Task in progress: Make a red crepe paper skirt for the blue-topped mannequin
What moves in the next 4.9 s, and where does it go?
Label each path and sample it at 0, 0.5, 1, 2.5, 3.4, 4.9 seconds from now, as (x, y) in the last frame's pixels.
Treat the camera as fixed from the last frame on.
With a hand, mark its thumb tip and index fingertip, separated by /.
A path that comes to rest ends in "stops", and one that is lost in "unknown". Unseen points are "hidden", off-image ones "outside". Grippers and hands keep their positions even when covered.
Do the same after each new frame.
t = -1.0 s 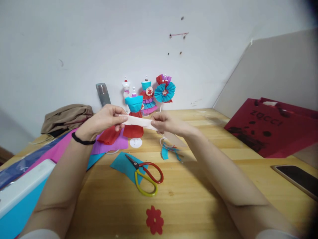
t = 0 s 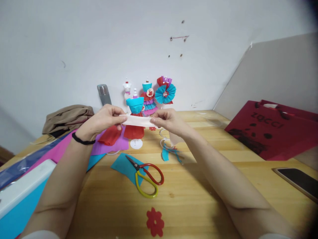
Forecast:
pale pink crepe paper strip: (145, 122) (139, 122) (139, 144) (144, 127) stops
left hand: (130, 119)/(125, 125) (134, 125)/(134, 125) (153, 139)/(148, 136) (152, 129)/(143, 134) (149, 125)/(139, 132) (143, 124)/(131, 135)
right hand: (150, 121)/(157, 125) (150, 119)/(150, 122) (139, 143)/(143, 140) (159, 120)/(163, 121) (156, 112)/(165, 123) (154, 122)/(161, 126)

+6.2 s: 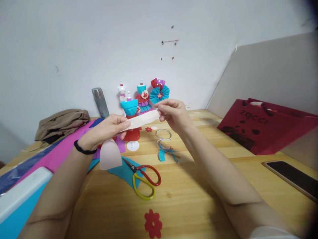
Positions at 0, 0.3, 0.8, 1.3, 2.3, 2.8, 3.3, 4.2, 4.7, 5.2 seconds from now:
pale pink crepe paper strip: (135, 122) (136, 121) (136, 124) (133, 121) (130, 129) (133, 143) (141, 130) (134, 127) (128, 121) (129, 119)
left hand: (135, 123)/(124, 135) (135, 122)/(124, 135) (134, 127)/(127, 137) (136, 124)/(137, 117) (132, 137)/(133, 129) (149, 139)/(145, 140) (149, 132)/(145, 138) (142, 131)/(138, 134) (129, 122)/(123, 130) (126, 118)/(124, 126)
right hand: (157, 107)/(156, 107) (154, 104)/(152, 106) (148, 114)/(154, 117) (156, 113)/(154, 110) (149, 122)/(147, 116) (146, 127)/(146, 123) (149, 124)/(148, 120) (144, 122)/(149, 124) (140, 119)/(144, 123) (139, 116)/(144, 118)

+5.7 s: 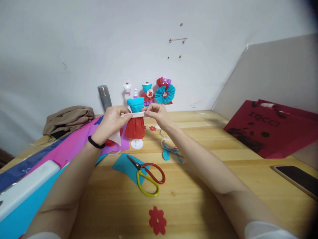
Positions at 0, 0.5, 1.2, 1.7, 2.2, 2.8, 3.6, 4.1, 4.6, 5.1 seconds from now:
pale pink crepe paper strip: (135, 115) (134, 115) (133, 116) (134, 116) (134, 116) (134, 116) (134, 116) (130, 120) (131, 120) (134, 126)
left hand: (131, 114)/(130, 119) (132, 113)/(129, 118) (131, 114)/(127, 120) (132, 115)/(127, 120) (133, 114)/(128, 119) (132, 115)/(128, 120) (131, 118)/(126, 125) (138, 125)/(138, 121) (140, 122)/(137, 126) (146, 121)/(138, 132)
right hand: (144, 113)/(148, 115) (140, 111)/(144, 113) (138, 113)/(143, 113) (139, 113)/(143, 113) (138, 113)/(143, 113) (139, 113)/(143, 113) (142, 114)/(147, 114) (146, 117)/(153, 122) (148, 113)/(156, 122) (149, 116)/(153, 120)

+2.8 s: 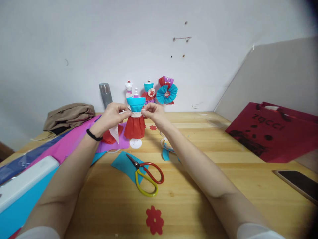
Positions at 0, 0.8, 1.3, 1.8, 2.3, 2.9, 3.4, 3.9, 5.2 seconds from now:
pale pink crepe paper strip: (135, 114) (134, 115) (130, 117) (131, 117) (134, 124) (135, 128) (133, 135) (134, 134) (134, 131)
left hand: (132, 113)/(128, 118) (131, 115)/(127, 122) (138, 123)/(138, 119) (140, 120)/(137, 124) (146, 119)/(138, 130) (148, 122)/(145, 131) (152, 125)/(149, 129) (155, 118)/(148, 131) (150, 119)/(146, 126)
right hand: (140, 111)/(144, 111) (143, 113)/(148, 113) (147, 115)/(154, 120) (148, 111)/(157, 121) (150, 115)/(154, 118) (149, 114)/(153, 119) (150, 115)/(154, 119) stops

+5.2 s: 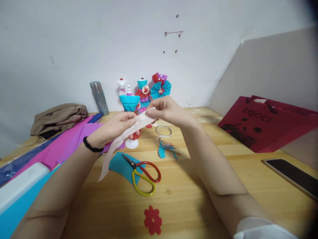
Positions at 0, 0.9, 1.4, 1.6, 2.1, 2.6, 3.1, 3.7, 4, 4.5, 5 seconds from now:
pale pink crepe paper strip: (128, 131) (131, 136) (132, 130) (132, 127) (129, 123) (130, 116) (131, 117) (136, 123) stops
left hand: (143, 118)/(140, 125) (148, 128)/(144, 134) (145, 125)/(140, 133) (142, 127)/(140, 132) (137, 125)/(137, 127) (135, 117)/(139, 110) (135, 124)/(129, 118) (140, 124)/(137, 127) (140, 129)/(133, 134) (143, 129)/(137, 134) (138, 127)/(133, 135)
right hand: (145, 114)/(148, 117) (149, 112)/(155, 116) (150, 110)/(152, 114) (153, 110)/(151, 110) (155, 109)/(154, 106) (160, 107)/(156, 104) (169, 106)/(158, 112) (156, 121)/(152, 119) (155, 124)/(147, 118) (146, 128)/(151, 131) (149, 122)/(154, 127)

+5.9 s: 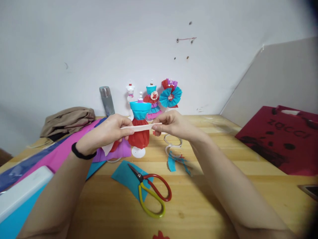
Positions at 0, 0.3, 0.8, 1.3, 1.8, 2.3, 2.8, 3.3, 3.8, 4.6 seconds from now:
pale pink crepe paper strip: (135, 129) (134, 126) (134, 122) (135, 121) (135, 121) (136, 121) (133, 125) (134, 123) (137, 123) (139, 125)
left hand: (138, 133)/(130, 139) (136, 130)/(128, 136) (134, 125)/(127, 130) (132, 120)/(125, 128) (135, 120)/(131, 126) (134, 120)/(129, 126) (134, 127)/(129, 129) (136, 123)/(131, 127) stops
right hand: (150, 129)/(156, 134) (148, 123)/(153, 129) (148, 120)/(154, 127) (145, 120)/(151, 121) (146, 118)/(151, 119) (144, 119)/(150, 119) (148, 125)/(152, 125) (147, 122)/(151, 121) (145, 121)/(150, 121) (144, 119)/(150, 121)

